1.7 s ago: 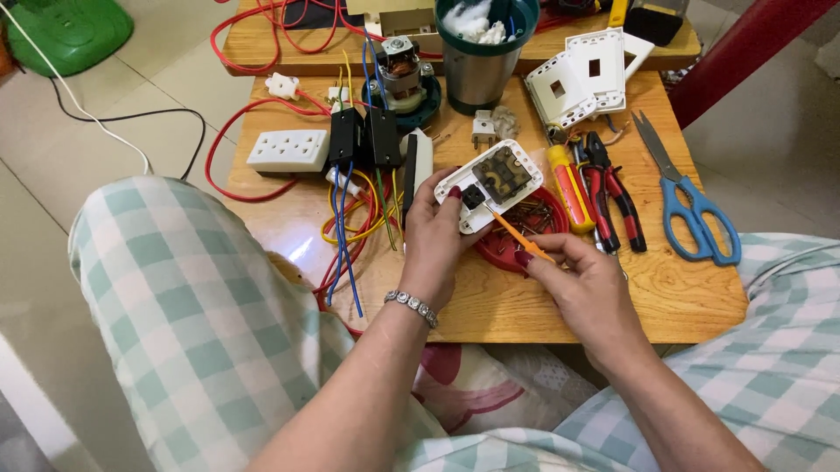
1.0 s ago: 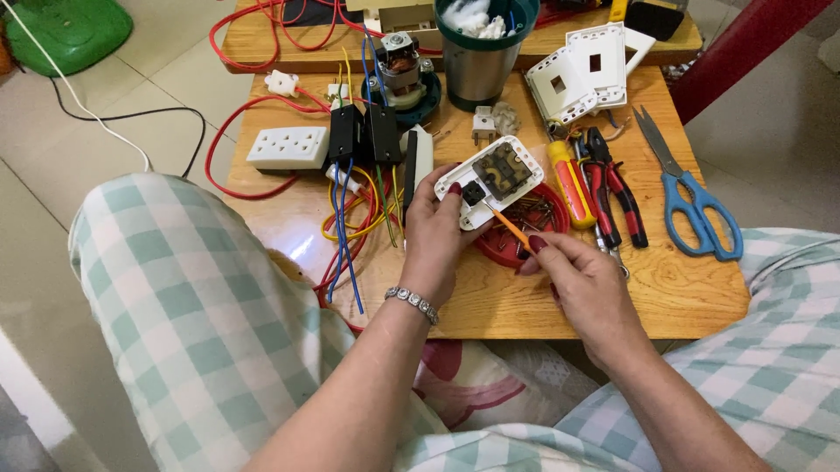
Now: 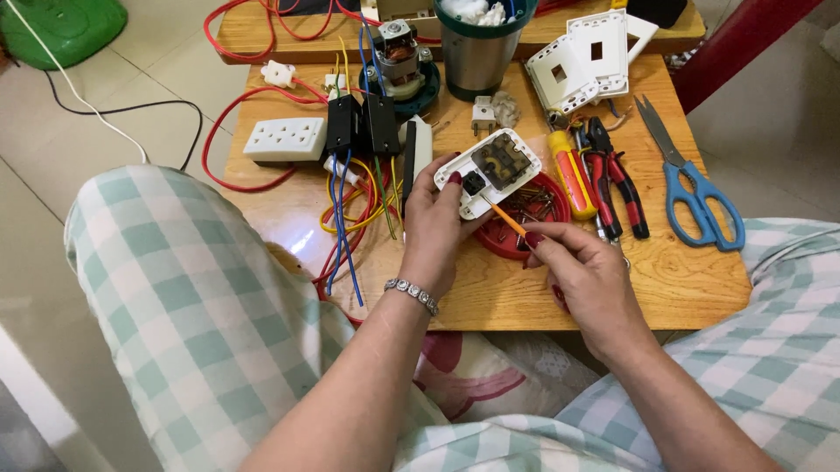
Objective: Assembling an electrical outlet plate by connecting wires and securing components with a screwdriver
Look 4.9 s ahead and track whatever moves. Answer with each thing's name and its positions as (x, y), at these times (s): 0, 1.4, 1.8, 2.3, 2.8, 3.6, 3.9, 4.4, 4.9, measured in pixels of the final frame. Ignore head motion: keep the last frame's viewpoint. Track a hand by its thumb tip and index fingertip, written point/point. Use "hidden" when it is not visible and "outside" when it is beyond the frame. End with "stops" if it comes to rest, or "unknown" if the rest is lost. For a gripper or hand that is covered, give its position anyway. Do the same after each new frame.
white outlet plate with dark socket modules: (487, 173) (491, 174) (495, 169) (497, 170) (493, 182) (492, 182) (491, 181) (498, 177) (506, 178)
left hand: (454, 178)/(454, 155) (461, 185)/(459, 151) (463, 188)/(462, 150) (466, 187)/(461, 153) (466, 185)/(458, 160) (465, 184)/(455, 161) (466, 184)/(457, 158) (468, 181)/(460, 165) (469, 184)/(465, 174)
right hand: (541, 247)/(525, 230) (533, 232)/(519, 228) (533, 242)/(524, 227) (535, 245)/(524, 225) (539, 236)/(523, 229) (538, 236)/(522, 223) (538, 236)/(522, 227) (544, 226)/(527, 214) (544, 225)/(517, 205)

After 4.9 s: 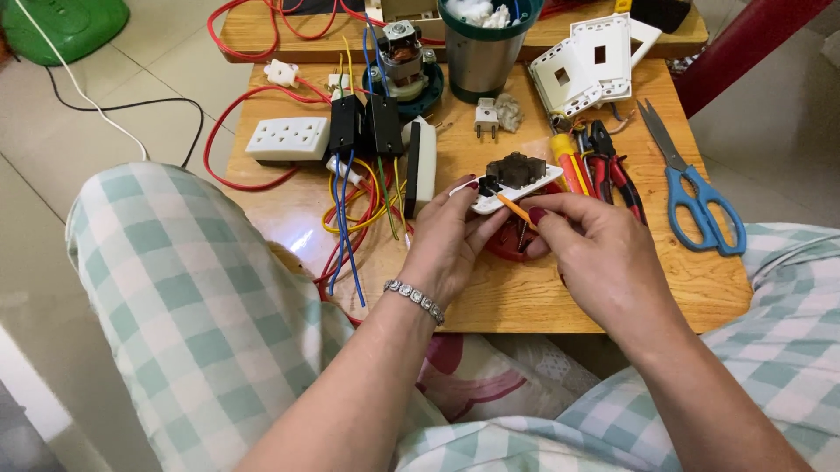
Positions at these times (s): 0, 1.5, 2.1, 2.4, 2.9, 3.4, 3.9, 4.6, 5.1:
left hand: (471, 188)/(467, 177) (471, 192)/(467, 173) (462, 193)/(462, 165) (461, 190)/(462, 155) stops
right hand: (547, 230)/(520, 209) (554, 228)/(541, 212) (530, 249)/(522, 229) (540, 247)/(519, 267) (529, 251)/(529, 233) (536, 245)/(525, 235) (541, 245)/(521, 249) (535, 246)/(518, 256) (530, 251)/(523, 234)

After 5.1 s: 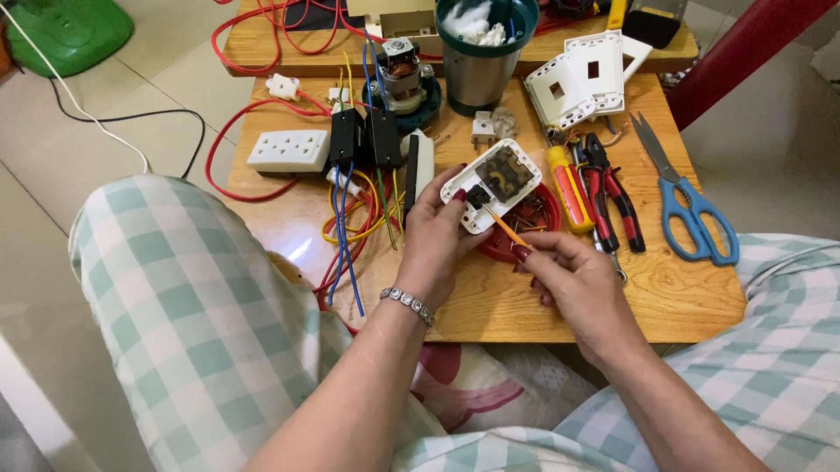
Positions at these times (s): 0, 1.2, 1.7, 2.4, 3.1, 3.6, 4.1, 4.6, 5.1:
white outlet plate with dark socket modules: (491, 186) (493, 183) (476, 161) (494, 173) (451, 139) (408, 147) (503, 184) (513, 214) (513, 214)
small orange screwdriver: (517, 240) (522, 237) (554, 223) (527, 218) (523, 240) stops
left hand: (459, 199)/(457, 168) (459, 199)/(460, 164) (449, 179)/(442, 162) (458, 183)/(463, 174) (415, 157)/(413, 145) (376, 165)/(381, 161) (471, 182)/(471, 173) (461, 196)/(454, 169) (429, 221)/(410, 162)
right hand: (527, 259)/(520, 242) (531, 258)/(528, 242) (561, 250)/(558, 214) (528, 228)/(534, 201) (577, 215)/(571, 195) (466, 251)/(454, 242) (554, 218)/(554, 198) (564, 216)/(555, 186) (547, 223)/(532, 195)

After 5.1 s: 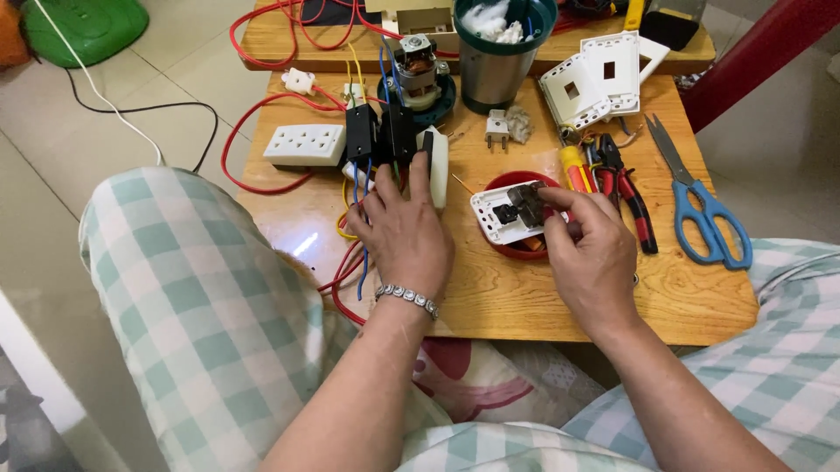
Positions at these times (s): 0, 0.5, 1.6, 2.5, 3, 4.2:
black and white socket box with yellow wires: (432, 168) (439, 165) (420, 132) (454, 156) stops
left hand: (435, 216)/(418, 156) (429, 214)/(420, 152) (411, 180)/(395, 120) (440, 192)/(445, 145) (523, 219)/(478, 175) (476, 193)/(448, 173)
right hand: (555, 220)/(540, 191) (552, 223)/(534, 196) (559, 222)/(544, 197) (624, 216)/(629, 208) (597, 216)/(609, 197) (606, 208)/(613, 201)

